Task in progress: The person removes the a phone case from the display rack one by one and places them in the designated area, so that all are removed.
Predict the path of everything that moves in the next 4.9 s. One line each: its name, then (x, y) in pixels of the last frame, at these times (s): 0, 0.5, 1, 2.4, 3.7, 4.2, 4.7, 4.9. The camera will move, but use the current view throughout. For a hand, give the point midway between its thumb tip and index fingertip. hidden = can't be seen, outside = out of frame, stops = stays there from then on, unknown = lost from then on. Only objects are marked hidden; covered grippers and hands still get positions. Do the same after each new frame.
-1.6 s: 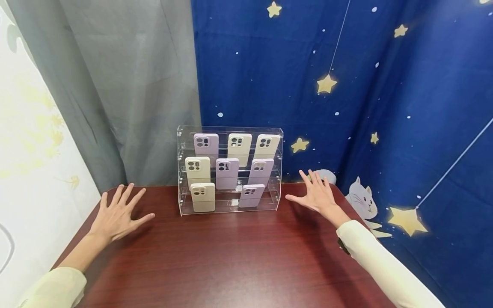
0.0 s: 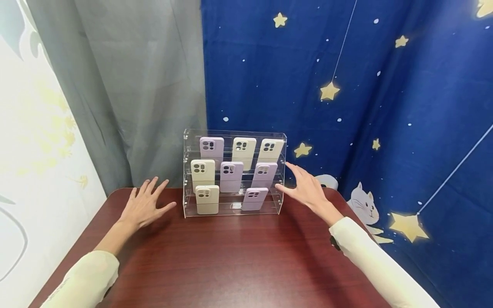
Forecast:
left hand: (166, 193) (171, 191) (176, 190) (182, 189) stops
right hand: (277, 175) (270, 170) (262, 166) (240, 157) (225, 151) (222, 148) (219, 145) (218, 144)

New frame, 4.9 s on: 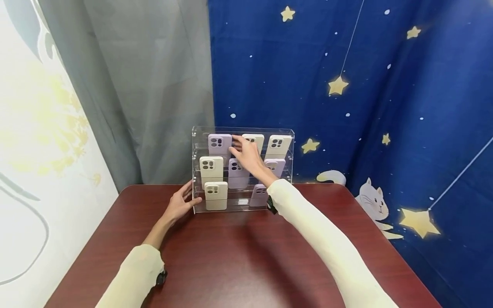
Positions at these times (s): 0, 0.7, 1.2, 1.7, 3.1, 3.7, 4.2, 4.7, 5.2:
lavender phone case: (220, 149) (220, 148) (220, 143) (220, 137) (214, 178) (212, 197) (210, 212) (205, 221) (203, 226)
right hand: (225, 141) (224, 141) (225, 134) (227, 128) (222, 165) (219, 180) (215, 195) (211, 204) (208, 210)

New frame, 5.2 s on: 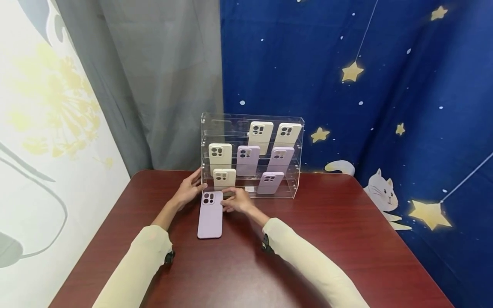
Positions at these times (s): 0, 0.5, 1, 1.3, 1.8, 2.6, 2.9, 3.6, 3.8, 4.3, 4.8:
right hand: (216, 198) (217, 202) (217, 203) (217, 203) (220, 199) (227, 186) (231, 178) (247, 152) (251, 149) (259, 139) (267, 131)

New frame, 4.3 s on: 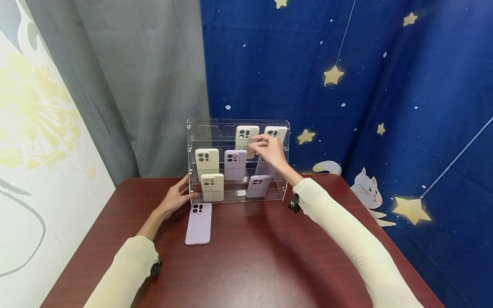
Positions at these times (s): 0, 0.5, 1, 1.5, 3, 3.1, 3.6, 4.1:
cream phone case: (246, 141) (246, 141) (246, 141) (246, 142) (243, 132) (243, 131) (240, 127) (237, 130)
right hand: (246, 142) (253, 134) (255, 134) (252, 134) (249, 126) (249, 125) (247, 122) (245, 124)

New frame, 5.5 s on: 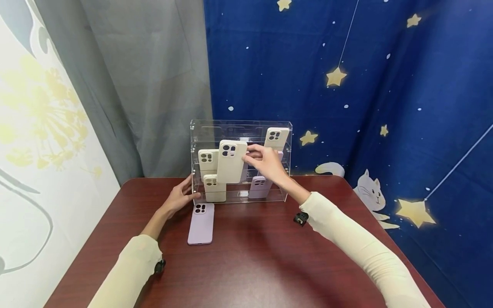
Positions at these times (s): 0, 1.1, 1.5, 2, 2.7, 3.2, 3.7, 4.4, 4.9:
cream phone case: (231, 162) (230, 190) (229, 199) (228, 208) (227, 213) (225, 217) (224, 219) stops
right hand: (239, 154) (236, 181) (234, 190) (234, 198) (232, 197) (231, 201) (228, 205) stops

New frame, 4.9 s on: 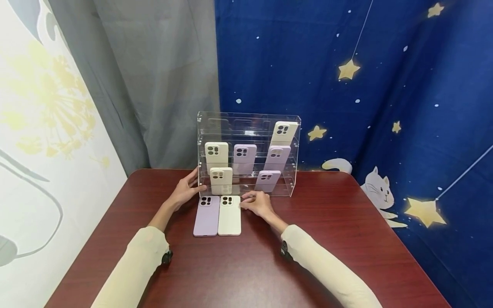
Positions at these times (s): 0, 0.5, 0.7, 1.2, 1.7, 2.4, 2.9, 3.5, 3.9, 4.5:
right hand: (236, 201) (241, 197) (244, 193) (250, 186) (254, 179) (264, 168) (271, 160) (282, 148) (286, 146) (291, 140)

